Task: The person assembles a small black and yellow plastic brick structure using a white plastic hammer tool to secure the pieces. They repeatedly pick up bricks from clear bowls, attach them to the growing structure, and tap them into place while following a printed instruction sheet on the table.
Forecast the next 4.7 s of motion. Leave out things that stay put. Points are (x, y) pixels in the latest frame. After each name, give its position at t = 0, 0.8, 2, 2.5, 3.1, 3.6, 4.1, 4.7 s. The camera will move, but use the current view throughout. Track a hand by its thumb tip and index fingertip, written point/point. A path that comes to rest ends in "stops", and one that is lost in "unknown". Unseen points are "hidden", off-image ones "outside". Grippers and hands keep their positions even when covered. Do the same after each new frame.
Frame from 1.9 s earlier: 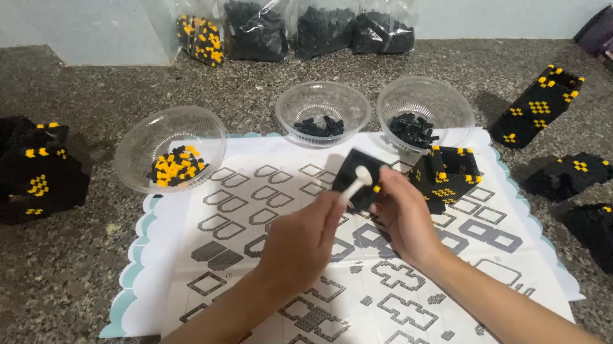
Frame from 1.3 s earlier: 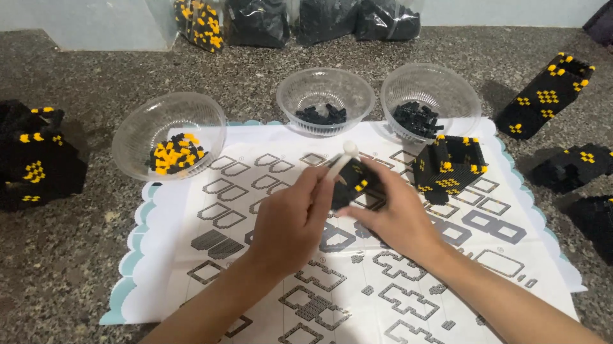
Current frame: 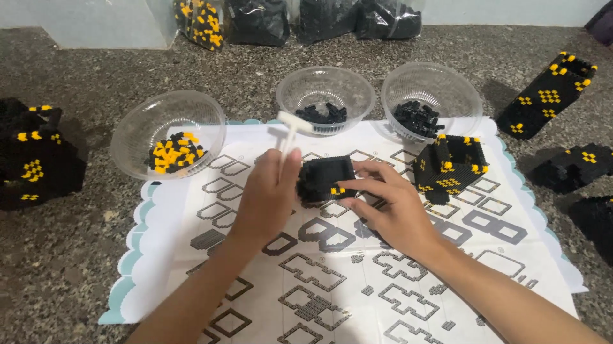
white plastic hammer: (289, 139) (311, 159) (329, 173) stops
small black and yellow brick structure: (328, 180) (351, 181) stops
left hand: (292, 151)/(292, 170) (320, 202)/(310, 197) (342, 211)/(327, 215) (343, 212)/(338, 209) (344, 213)/(335, 212) (342, 211)/(336, 213) (342, 209)/(331, 213) (343, 210)/(329, 215)
right hand: (345, 202)/(339, 182) (345, 208)/(347, 164) (356, 203)/(357, 166) (357, 205)/(353, 162) (358, 205)/(354, 166) (353, 207)/(358, 148) (353, 206)/(357, 147) (350, 207)/(353, 150)

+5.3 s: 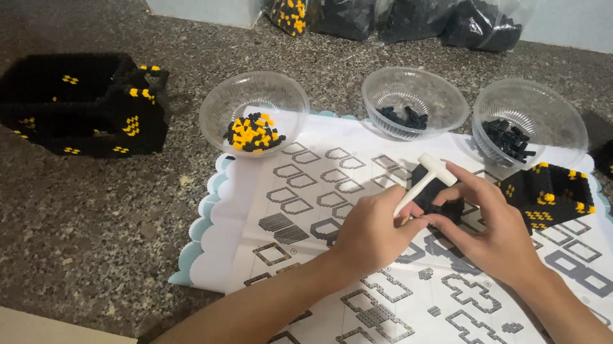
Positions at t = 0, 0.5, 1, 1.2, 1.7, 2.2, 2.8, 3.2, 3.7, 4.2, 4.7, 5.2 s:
white plastic hammer: (420, 186) (421, 186) (422, 186) (423, 187) (423, 184) (432, 181) (443, 197) (459, 205) (428, 167) (397, 166) hidden hidden
small black and yellow brick structure: (436, 191) (437, 192) (437, 191) (437, 192) (439, 195) (441, 193) (442, 189) (443, 188) (450, 190) (477, 173) (459, 182) (440, 182)
left hand: (423, 221)/(394, 220) (422, 222)/(402, 220) (425, 221)/(399, 222) (425, 222)/(399, 222) (427, 222)/(410, 218) (407, 194)/(410, 210) (421, 211)/(408, 215) (431, 221)/(427, 214) (408, 181)/(407, 179) (383, 176)/(386, 159) (449, 204)/(441, 183) (435, 184)/(431, 160)
right hand: (436, 220)/(449, 165) (433, 220)/(452, 163) (435, 222)/(454, 162) (434, 220)/(450, 164) (434, 220)/(443, 167) (447, 215)/(451, 160) (438, 219)/(453, 158) (435, 224)/(455, 157) (430, 223)/(470, 154) (456, 207)/(524, 142) (437, 232)/(494, 162) (467, 202)/(466, 174)

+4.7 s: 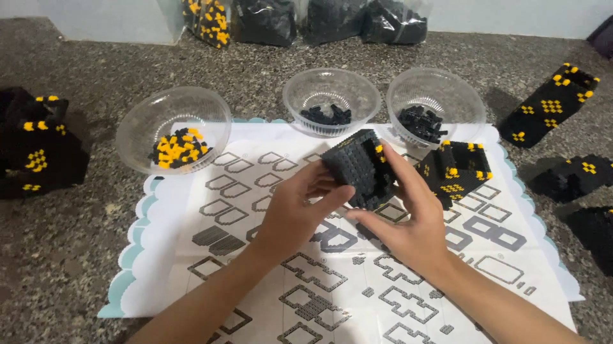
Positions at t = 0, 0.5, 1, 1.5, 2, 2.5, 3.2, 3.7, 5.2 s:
small black and yellow brick structure: (360, 169) (351, 171) (350, 173) (351, 173) (354, 171) (347, 186) (356, 196) (65, 95) (68, 84)
left hand: (351, 191)/(350, 172) (335, 174)/(337, 152) (333, 171)/(339, 157) (333, 171)/(336, 154) (336, 177)/(333, 150) (338, 178)/(331, 170) (349, 193)/(343, 178) (15, 102)/(27, 88) (4, 85)/(28, 88)
right hand: (349, 218)/(385, 146) (381, 185)/(380, 160) (383, 185)/(377, 168) (381, 185)/(377, 168) (385, 188)/(383, 166) (367, 179)/(378, 151) (370, 184)/(365, 167) (268, 179)/(257, 168) (182, 114)/(176, 118)

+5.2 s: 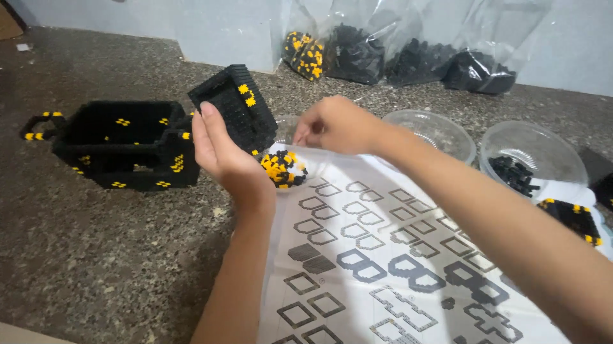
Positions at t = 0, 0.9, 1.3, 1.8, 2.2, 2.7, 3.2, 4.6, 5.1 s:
small black and yellow brick structure: (235, 110) (455, 253) (448, 235) stops
left hand: (205, 109)/(199, 108) (463, 276)/(455, 213) (458, 268)/(447, 206) (455, 260)/(455, 208) (451, 260)/(460, 212) (449, 262)/(460, 214) stops
right hand: (303, 141)/(296, 144) (480, 233)/(477, 224) (460, 244)/(457, 235) (455, 244)/(466, 239) (456, 243)/(477, 240) (456, 246)/(477, 239) (456, 245)/(475, 238) (454, 246)/(487, 238) (456, 245)/(490, 238)

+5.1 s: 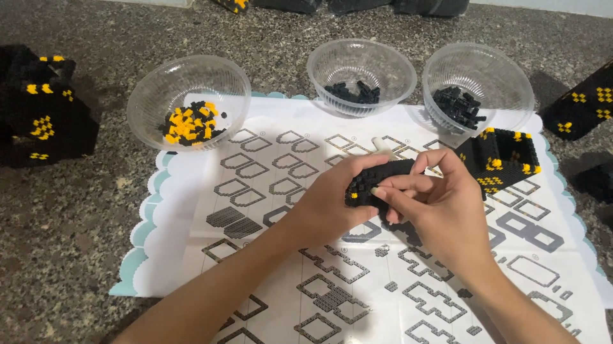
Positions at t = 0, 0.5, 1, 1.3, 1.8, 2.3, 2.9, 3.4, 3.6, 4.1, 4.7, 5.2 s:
white plastic hammer: (380, 145) (380, 145) (380, 145) (372, 156) (367, 128) (363, 159) (370, 160) (369, 164) (369, 162) (363, 164) (343, 131) (370, 139)
small black and yellow brick structure: (377, 183) (379, 184) (382, 187) (384, 189) (389, 186) (389, 186) (389, 187) (388, 186) (388, 186) (389, 187) stops
left hand: (375, 211)/(386, 155) (381, 213)/(384, 156) (382, 221)/(373, 176) (343, 176)/(342, 155) (324, 139)/(323, 157) (328, 158)/(326, 158) (330, 159)/(333, 164) (329, 164)/(330, 168) (330, 161)/(333, 164) (326, 163)/(326, 165) (312, 137)/(312, 148) (332, 144)/(337, 165)
right hand: (385, 189)/(419, 177) (390, 191)/(406, 172) (402, 186)/(396, 180) (420, 178)/(403, 171) (439, 147)/(405, 162) (438, 146)/(401, 162) (437, 147)/(398, 163) (435, 148)/(393, 162) (436, 147)/(399, 164) (437, 148)/(401, 166) (397, 191)/(396, 170) (408, 218)/(390, 165)

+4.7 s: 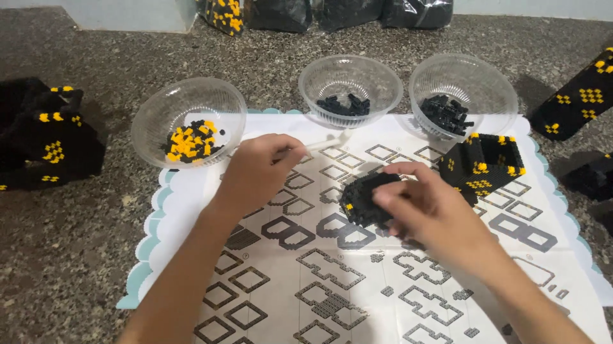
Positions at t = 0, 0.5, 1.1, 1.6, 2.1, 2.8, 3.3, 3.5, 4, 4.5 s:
white plastic hammer: (329, 143) (353, 150) (345, 190) (353, 203) (379, 212) (331, 147) (322, 147) (317, 148) stops
small black and yellow brick structure: (371, 199) (376, 199) (381, 202) (381, 202) (380, 200) (378, 199) (377, 192) (382, 187) (384, 180) (385, 179)
left hand: (301, 151)/(302, 161) (319, 157)/(325, 176) (317, 186)/(317, 196) (323, 195)/(323, 202) (347, 206)/(349, 215) (303, 154)/(306, 156) (316, 159)/(319, 144) (362, 192)/(370, 181) (367, 190)/(374, 176) (364, 188)/(375, 175)
right hand: (382, 199)/(382, 178) (396, 224)/(377, 173) (408, 216)/(382, 169) (410, 215)/(381, 167) (407, 216)/(377, 169) (398, 197)/(392, 146) (373, 235)/(383, 146) (376, 231)/(391, 141) (385, 220)/(413, 119) (400, 176)/(389, 139)

